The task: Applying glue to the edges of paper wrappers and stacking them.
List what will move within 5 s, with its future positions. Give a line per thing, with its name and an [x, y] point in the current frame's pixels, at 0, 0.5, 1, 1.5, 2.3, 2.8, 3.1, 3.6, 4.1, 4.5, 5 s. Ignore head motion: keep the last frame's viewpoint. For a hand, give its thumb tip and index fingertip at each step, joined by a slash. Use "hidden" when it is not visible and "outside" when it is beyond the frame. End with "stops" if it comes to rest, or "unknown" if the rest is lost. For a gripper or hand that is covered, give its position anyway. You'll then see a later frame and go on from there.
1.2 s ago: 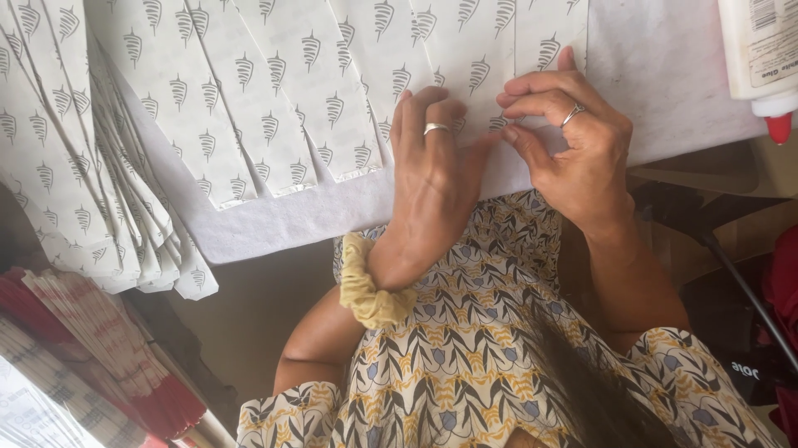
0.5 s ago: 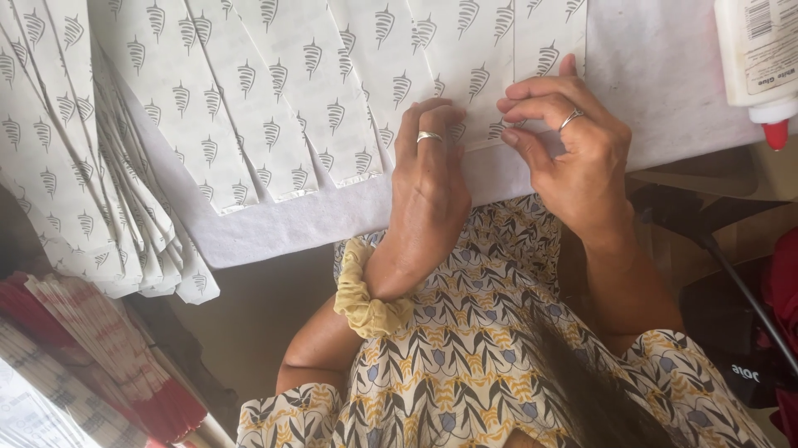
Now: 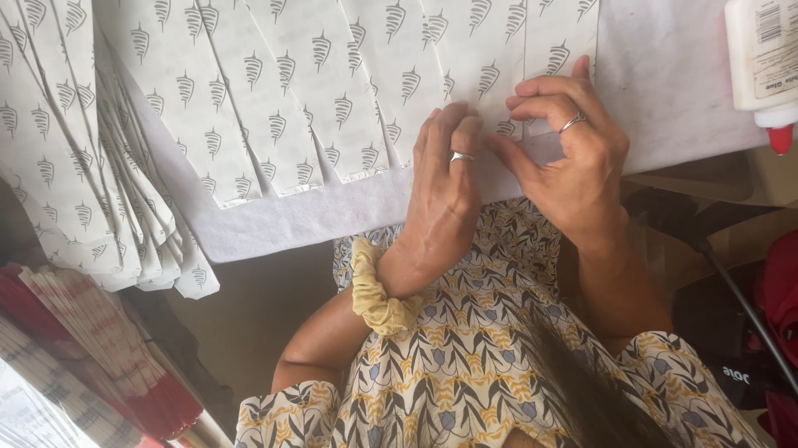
left hand: [469, 151]/[481, 121] [409, 168]/[407, 146] [404, 174]/[397, 158] [398, 155]/[396, 155] [427, 139]/[398, 123] [393, 160]/[395, 133] [388, 169]/[380, 154] [343, 183]/[329, 173] [331, 172]/[329, 169] [327, 170]/[318, 173] [345, 159]/[312, 146]
right hand: [483, 127]/[515, 116] [446, 162]/[450, 140] [443, 151]/[447, 145] [440, 133]/[446, 144] [438, 130]/[440, 124] [434, 131]/[441, 129] [453, 126]/[434, 121] [373, 171]/[374, 162] [373, 152]/[383, 163] [349, 156]/[362, 139] [371, 148]/[364, 141]

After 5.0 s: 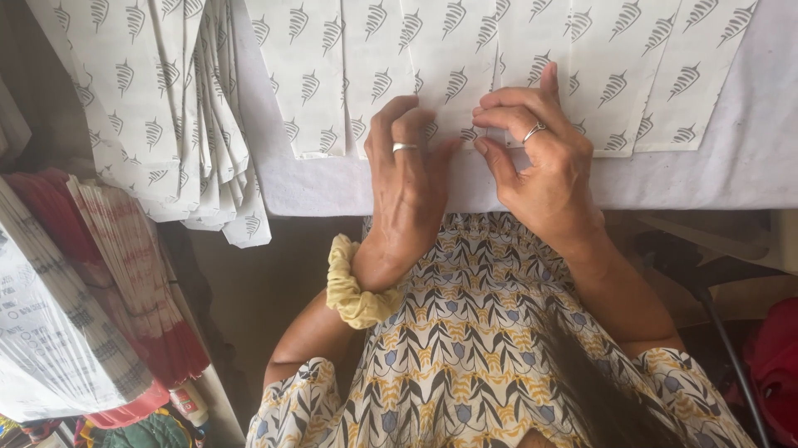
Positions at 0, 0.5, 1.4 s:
left hand: [447, 135]/[427, 114] [421, 151]/[428, 127] [426, 144]/[428, 122]
right hand: [475, 130]/[478, 121] [480, 129]/[473, 122] [463, 126]/[462, 115]

